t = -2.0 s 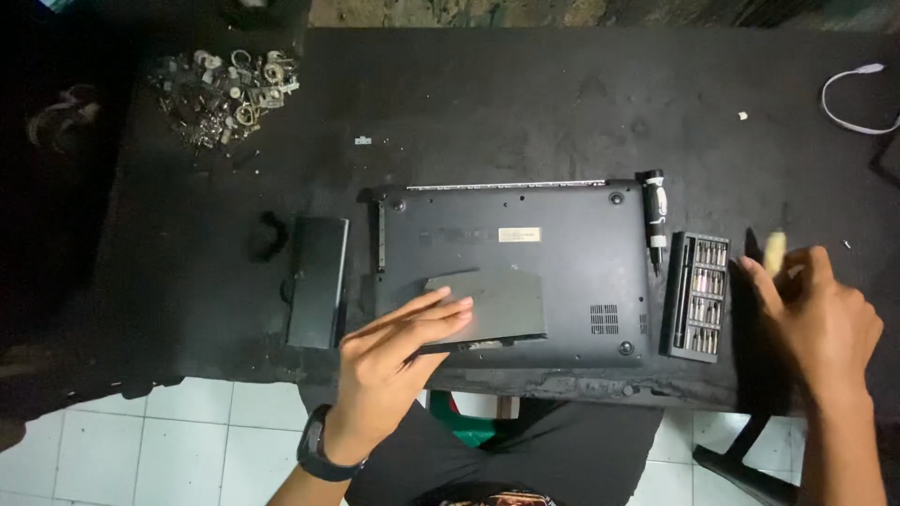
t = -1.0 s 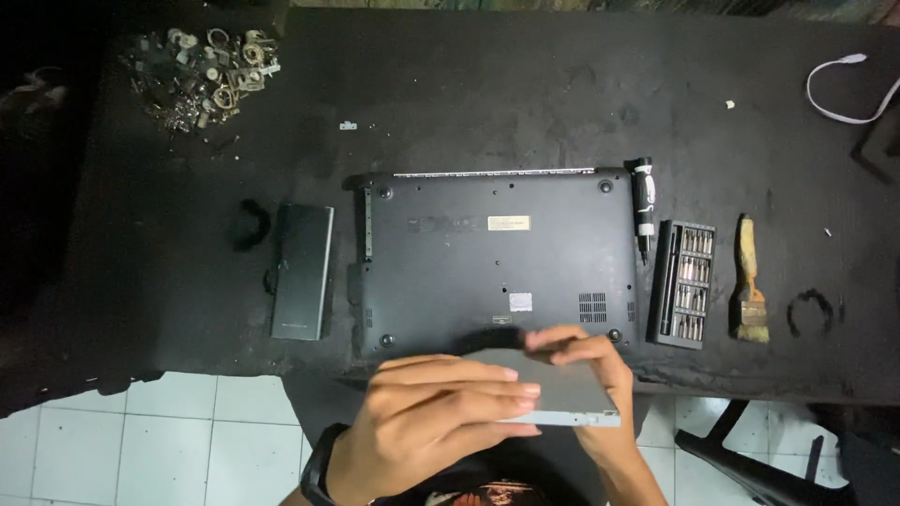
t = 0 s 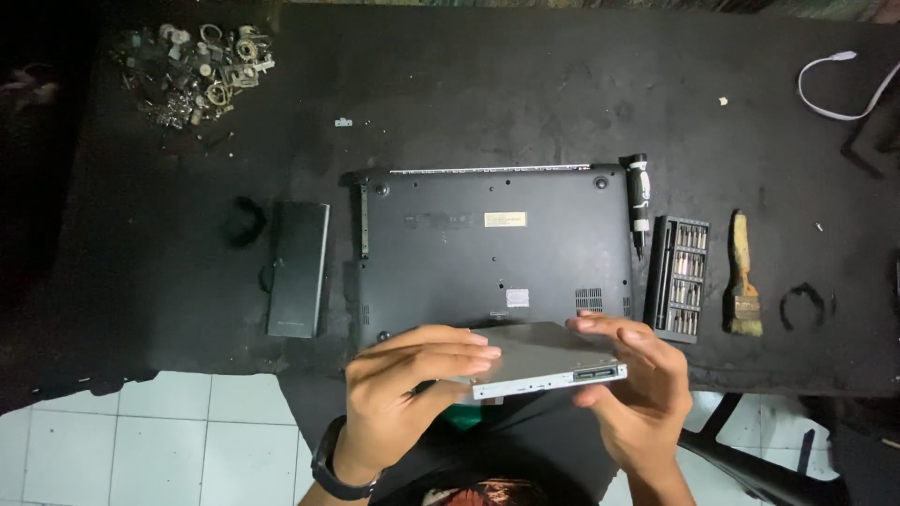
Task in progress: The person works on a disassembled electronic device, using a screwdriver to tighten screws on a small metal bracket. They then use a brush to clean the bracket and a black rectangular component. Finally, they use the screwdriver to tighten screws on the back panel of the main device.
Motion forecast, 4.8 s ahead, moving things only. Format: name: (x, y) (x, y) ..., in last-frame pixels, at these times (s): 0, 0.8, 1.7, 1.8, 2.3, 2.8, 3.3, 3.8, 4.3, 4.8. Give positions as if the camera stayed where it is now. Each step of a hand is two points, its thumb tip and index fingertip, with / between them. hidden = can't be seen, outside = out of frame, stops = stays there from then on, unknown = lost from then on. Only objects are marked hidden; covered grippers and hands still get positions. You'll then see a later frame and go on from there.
silver optical drive: (534, 360) (456, 313) (460, 303) (463, 307) (501, 312) (522, 326) (512, 321) (512, 316) stops
small metal bracket: (343, 122) (343, 122) (348, 116) (404, 143) (628, 351) (534, 338) (506, 335) (510, 335) (506, 333) (500, 322)
left hand: (484, 371)/(480, 365) (438, 329)/(445, 321) (443, 317)/(453, 309) (448, 324)/(452, 308) (490, 338)/(493, 317) (515, 348)/(514, 326) (512, 347)/(504, 322) (511, 343)/(502, 330) (509, 341)/(502, 326) (504, 332)/(498, 318)
right hand: (577, 396)/(626, 333) (442, 178)/(436, 170) (357, 111)/(364, 115) (415, 143)/(426, 147) (639, 355)/(634, 357) (541, 345)/(549, 334) (513, 333)/(521, 326) (523, 343)/(525, 324) (515, 341)/(521, 326) (628, 290)/(613, 270)

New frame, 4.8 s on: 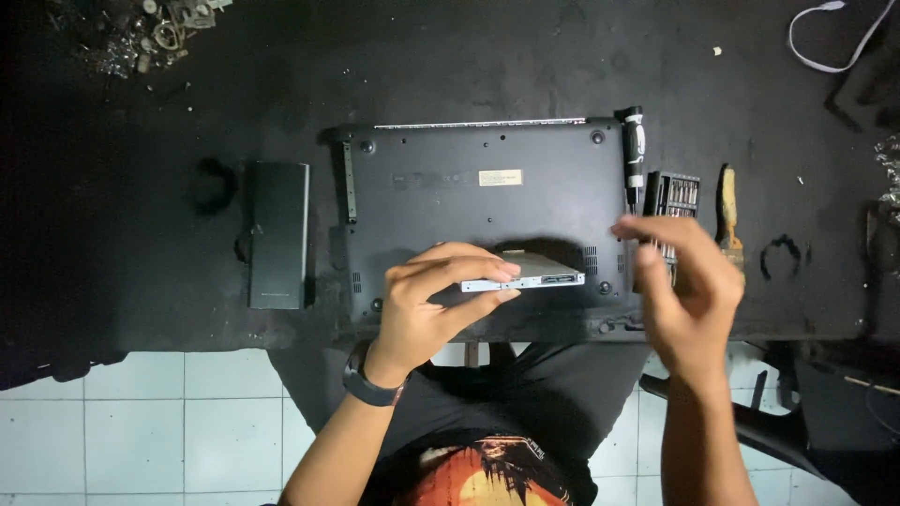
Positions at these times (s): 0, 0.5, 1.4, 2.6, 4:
silver optical drive: (522, 273) (524, 269) (517, 260) (519, 258) (511, 256)
small metal bracket: (510, 284) (513, 280) (498, 267) (515, 261) (503, 263)
tiny screw: hidden hidden (347, 66) (590, 252) (519, 264)
left hand: (514, 294)/(509, 279) (516, 289)/(511, 275) (508, 280)/(503, 265) (512, 272)/(506, 258) (514, 279)/(507, 260)
right hand: (641, 246)/(622, 225) (684, 144)/(668, 142) (352, 67)/(344, 60) (602, 277)/(617, 265) (535, 278)/(535, 265)

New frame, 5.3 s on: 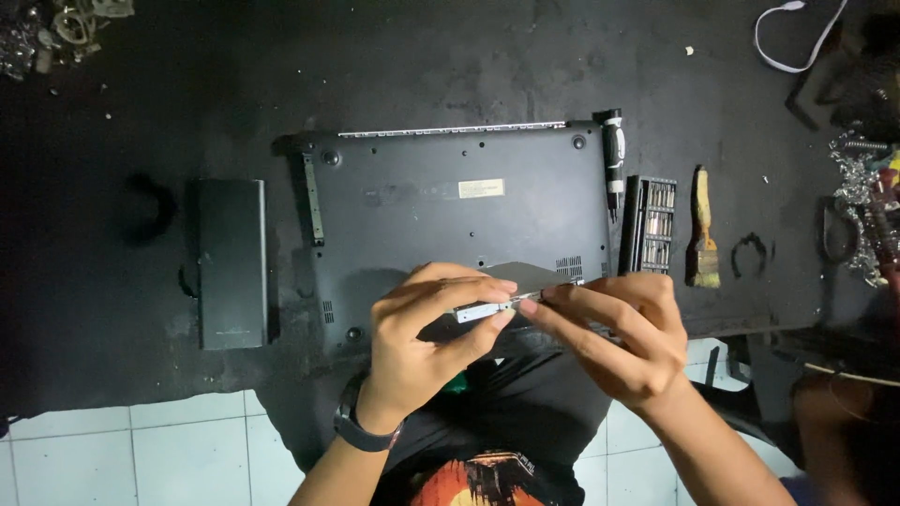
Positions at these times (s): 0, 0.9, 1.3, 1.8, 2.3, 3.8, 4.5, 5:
black and white screwdriver: (613, 159) (613, 159) (624, 151) (666, 185) (666, 270) (588, 299) (615, 324) (613, 332)
right hand: (557, 309)/(531, 312) (649, 141)/(659, 128) (614, 139)/(629, 140) (705, 168)/(684, 102) (612, 271)/(769, 245) (559, 321)/(641, 270) (547, 333)/(677, 319) (553, 316)/(686, 335)

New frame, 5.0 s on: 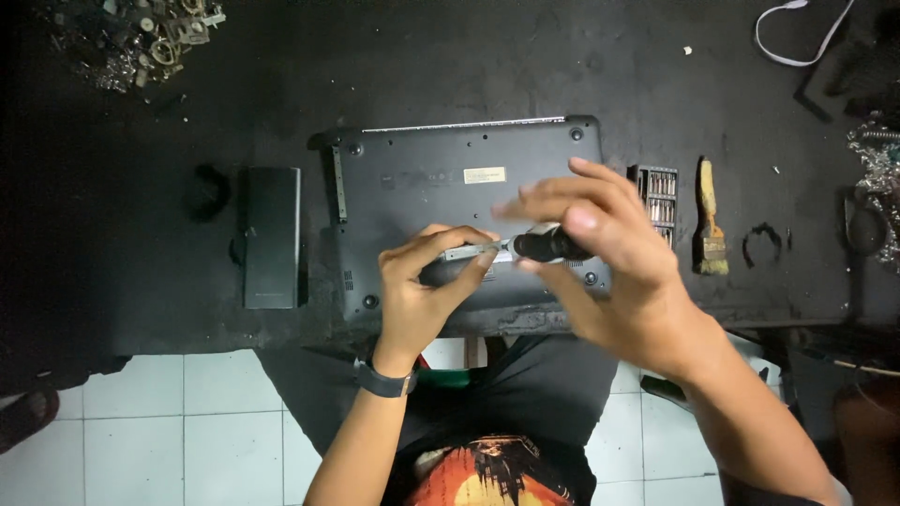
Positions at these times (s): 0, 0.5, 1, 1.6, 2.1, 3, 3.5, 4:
silver optical drive: (485, 249) (489, 251) (483, 252) (484, 246) (489, 249) (505, 255) (504, 252) (495, 239)
black and white screwdriver: (551, 245) (556, 248) (559, 240) (561, 227) (558, 240) (375, 17) (369, 17) (651, 93)
left hand: (492, 254)/(495, 244) (491, 257)/(494, 248) (493, 260)/(491, 244) (491, 252)/(492, 242) (493, 255)/(492, 242) (493, 261)/(491, 255) (493, 260)/(492, 251) (486, 257)/(472, 227)
right hand: (521, 254)/(577, 214) (531, 251)/(576, 223) (531, 270)/(604, 214) (533, 273)/(595, 191) (524, 263)/(597, 206) (355, 21)/outside (346, 25)/outside (604, 92)/(718, 36)

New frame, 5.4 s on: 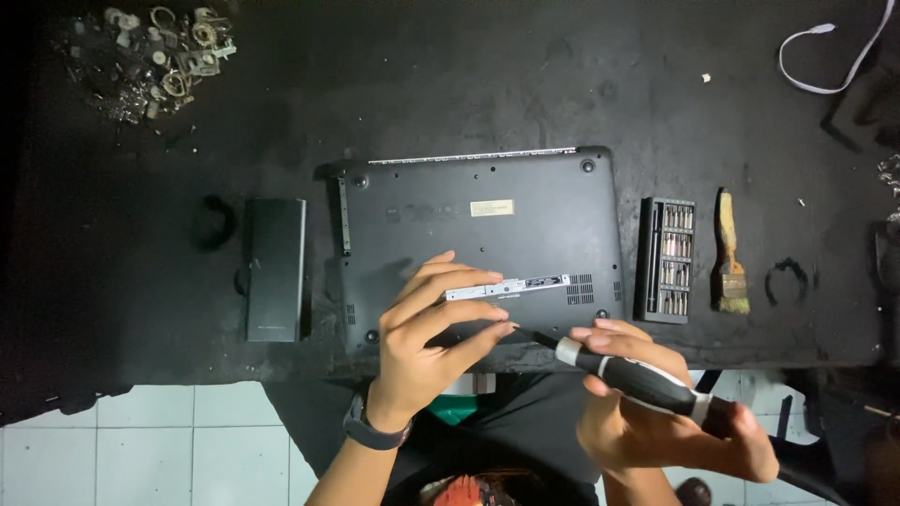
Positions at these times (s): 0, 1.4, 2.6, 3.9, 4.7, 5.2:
silver optical drive: (506, 287) (505, 292) (496, 307) (482, 304) stops
black and white screwdriver: (640, 381) (610, 368) (530, 319) (525, 330) (535, 318) (536, 325)
small metal bracket: (499, 285) (502, 288) (498, 306) (502, 300) (509, 305) hidden
left hand: (511, 323)/(500, 315) (507, 329)/(501, 316) (492, 321)/(468, 343) (493, 314)/(470, 294) (495, 321)/(467, 295) (490, 317)/(480, 299)
right hand: (600, 369)/(722, 403) (569, 369)/(557, 326) (526, 327)/(551, 311) (510, 327)/(545, 329) (517, 340)/(551, 296) (544, 334)/(553, 313)

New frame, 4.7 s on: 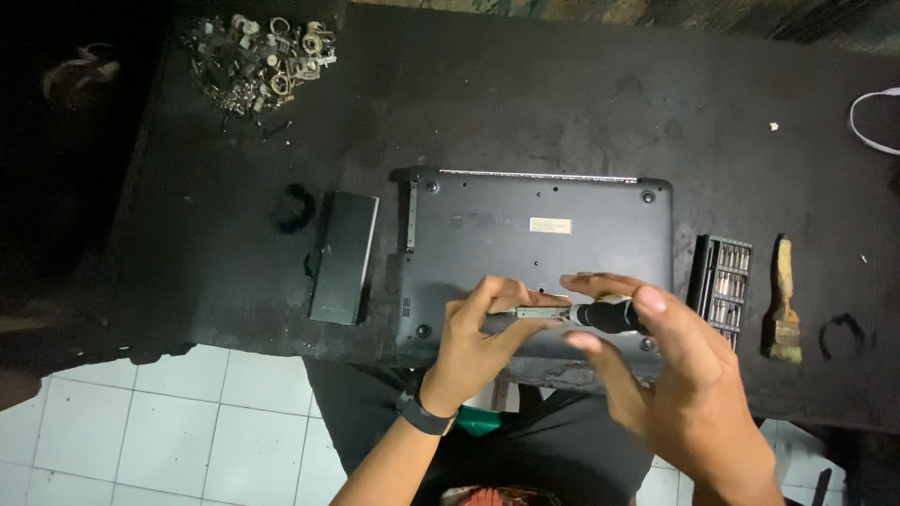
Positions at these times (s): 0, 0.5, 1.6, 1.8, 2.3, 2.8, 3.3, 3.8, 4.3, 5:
silver optical drive: (541, 313) (541, 312) (545, 317) (542, 317) (540, 318) (572, 317) (541, 279) (520, 245) (539, 274) (531, 285)
wooden-handled paintbrush: (785, 301) (785, 301) (785, 301) (785, 301) (785, 301) (785, 301) (785, 301) (861, 266) (650, 267) (604, 240)
black and white screwdriver: (609, 316) (605, 325) (609, 334) (608, 332) (627, 352) (734, 180) (682, 202) stops
small metal bracket: (565, 313) hidden (557, 318) (556, 317) (562, 319) (567, 320) (571, 271) (574, 226) (560, 215) hidden
left hand: (550, 327)/(527, 299) (546, 322)/(540, 303) (549, 325)/(548, 309) (548, 323)/(547, 309) (551, 326)/(551, 308) (552, 331)/(558, 308) (525, 306)/(526, 288) (517, 293)/(486, 227) (513, 296)/(498, 264) (531, 305)/(518, 264)
right hand: (580, 341)/(634, 294) (603, 341)/(631, 312) (593, 340)/(654, 328) (588, 350)/(645, 322) (645, 355)/(572, 334) (710, 200)/(738, 186) (780, 231)/(817, 257) (834, 269)/(833, 294) (648, 266)/(642, 269) (586, 245)/(593, 238)

